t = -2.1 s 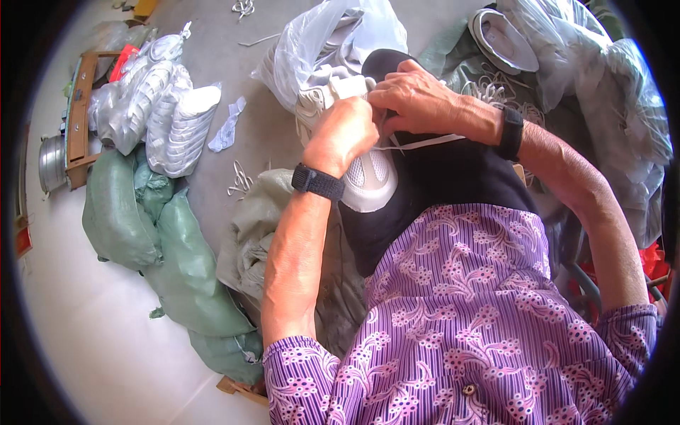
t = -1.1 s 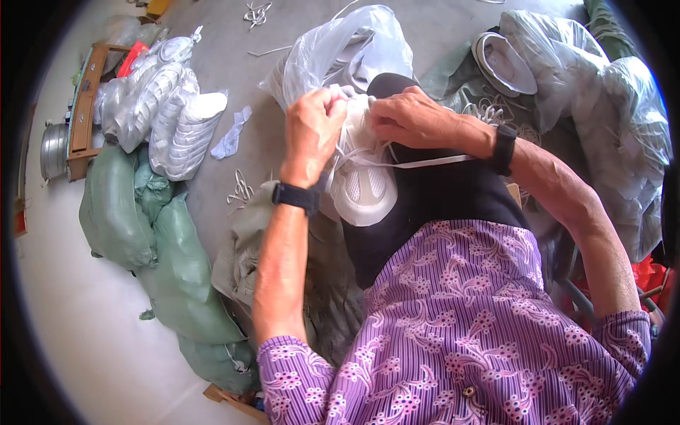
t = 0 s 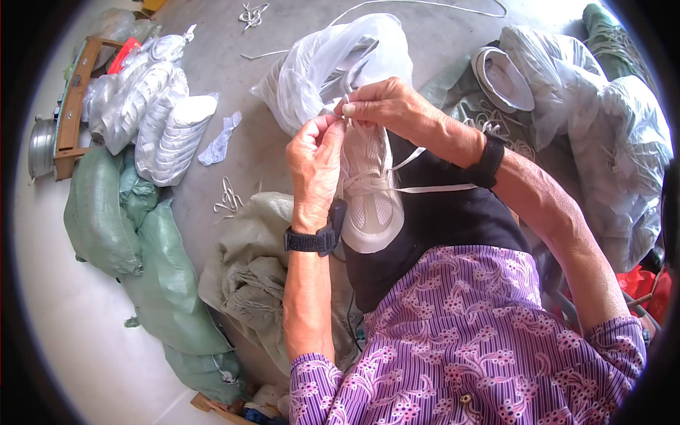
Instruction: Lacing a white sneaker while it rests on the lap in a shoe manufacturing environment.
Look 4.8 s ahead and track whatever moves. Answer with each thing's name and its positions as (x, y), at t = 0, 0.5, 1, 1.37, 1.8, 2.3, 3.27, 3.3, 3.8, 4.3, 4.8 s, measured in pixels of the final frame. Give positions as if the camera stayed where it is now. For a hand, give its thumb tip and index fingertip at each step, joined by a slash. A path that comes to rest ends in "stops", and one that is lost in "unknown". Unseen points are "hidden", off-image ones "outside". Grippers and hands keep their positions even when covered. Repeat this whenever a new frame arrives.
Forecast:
white shoelace: (378, 176) (369, 181) (372, 163) (365, 173) (369, 178) (365, 174) (375, 171) (374, 171) (377, 181) (384, 168) (364, 143)
left hand: (340, 119)/(341, 117) (380, 191)/(327, 164) (383, 194)/(324, 161) (345, 182)/(344, 174) (344, 183)/(343, 165) (352, 184)/(352, 169) (368, 179)/(359, 199) (367, 179)/(358, 200) (370, 173)/(362, 188) (386, 164)/(371, 176) (361, 196)/(354, 193)
right hand: (344, 108)/(344, 116) (339, 156)/(354, 172) (445, 66)/(436, 58) (410, 105)/(403, 96) (377, 145)/(375, 135) (381, 123)/(381, 117) (388, 143)/(384, 129) (389, 145)/(385, 129) (404, 182)/(399, 179) (400, 124)/(394, 115) (424, 115)/(425, 109)

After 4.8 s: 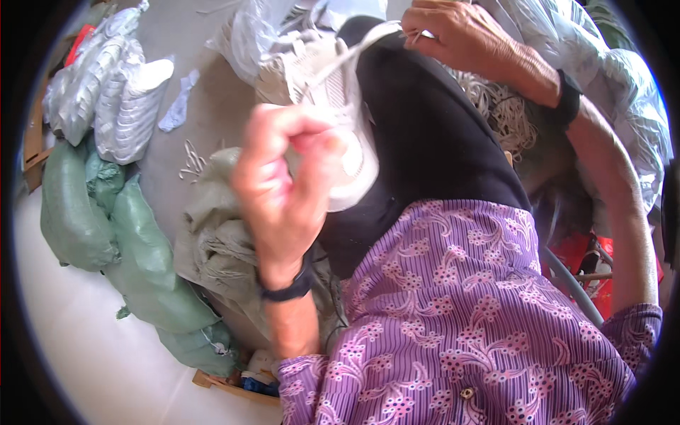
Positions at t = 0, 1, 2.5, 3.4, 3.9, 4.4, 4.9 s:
white sneaker: (327, 115) (327, 115) (336, 118) (339, 114) (339, 113) (340, 112) (338, 124)
white shoelace: (338, 70) (327, 104) (343, 99) (356, 77) (350, 73) (353, 70) (343, 105)
left hand: (331, 134)/(321, 129) (173, 163)/(200, 137) (333, 101)/(335, 106) (365, 104)/(360, 107) (366, 101)/(361, 97) (358, 100)/(353, 93) (309, 53)/(306, 49)
right hand: (418, 39)/(420, 32) (423, 50)/(420, 43) (366, 104)/(357, 95) (381, 70)/(368, 54) (382, 52)/(368, 44) (363, 37)/(359, 35) (397, 57)/(381, 52)

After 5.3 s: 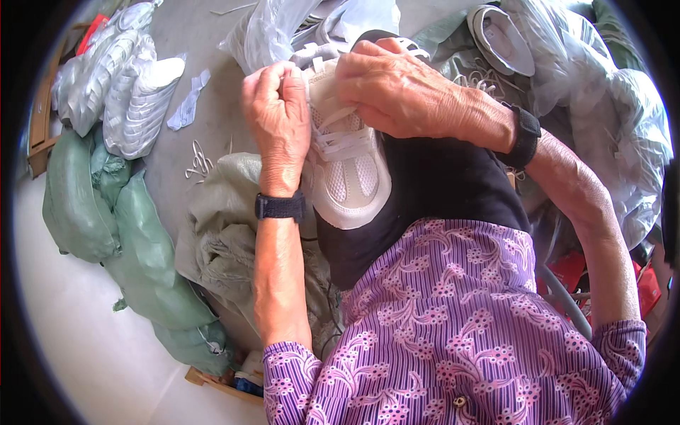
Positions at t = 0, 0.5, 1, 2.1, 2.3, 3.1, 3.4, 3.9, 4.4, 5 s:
white shoelace: (338, 130) (395, 106) (335, 121) (312, 131) (312, 131) (286, 155) (297, 140) (321, 142) (327, 130) (331, 130)
left hand: (293, 69)/(291, 65) (384, 108)/(374, 89) (199, 105)/(219, 94) (121, 299)/(123, 293) (120, 287)/(125, 283) (275, 169)/(285, 160) (227, 186)/(243, 181) (301, 121)/(309, 108) (296, 131)/(297, 131) (299, 130)/(295, 128)
right hand: (363, 108)/(349, 103) (542, 16)/(522, 15) (620, 104)/(614, 91) (383, 109)/(388, 109) (380, 115)/(386, 112) (304, 146)/(274, 135) (332, 134)/(325, 129) (324, 125)/(324, 117) (345, 103)/(343, 97) (346, 100)/(345, 96)

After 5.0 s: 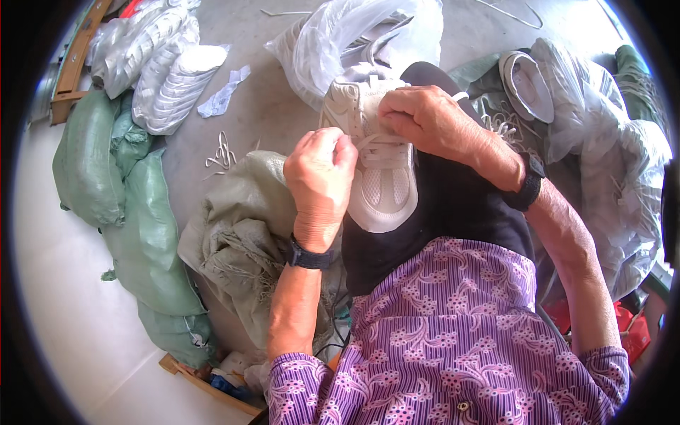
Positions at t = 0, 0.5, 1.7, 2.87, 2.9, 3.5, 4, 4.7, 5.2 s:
white shoelace: (372, 143) (373, 143) (353, 149) (396, 142) (396, 140) (379, 131) (380, 132) (380, 138) (376, 138)
left hand: (343, 139)/(340, 136) (350, 142)/(346, 141) (344, 135)/(347, 144) (390, 126)/(396, 131) (389, 128)/(394, 133) (263, 97)/(262, 95) (220, 107)/(218, 101) (343, 120)/(344, 112) (355, 136)/(353, 119)
right hand: (391, 119)/(389, 116) (389, 120)/(384, 113) (367, 135)/(368, 133) (413, 127)/(406, 109) (414, 127)/(406, 107) (457, 99)/(459, 94) (553, 117)/(554, 111) (414, 126)/(419, 119) (447, 76)/(452, 74)

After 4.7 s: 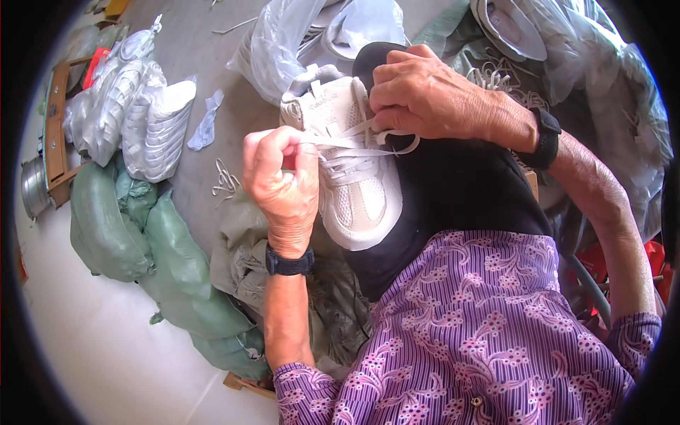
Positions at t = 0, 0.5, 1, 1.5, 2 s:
white shoelace: (348, 145) (348, 142) (347, 154) (342, 114) (355, 104)
left hand: (304, 138)/(299, 133) (324, 148)/(315, 133) (324, 134)/(322, 127) (370, 153)/(369, 142) (369, 137)/(363, 132)
right hand: (383, 118)/(388, 108) (408, 46)/(414, 41) (351, 134)/(349, 123) (293, 81)/(297, 70) (316, 53)/(317, 52)

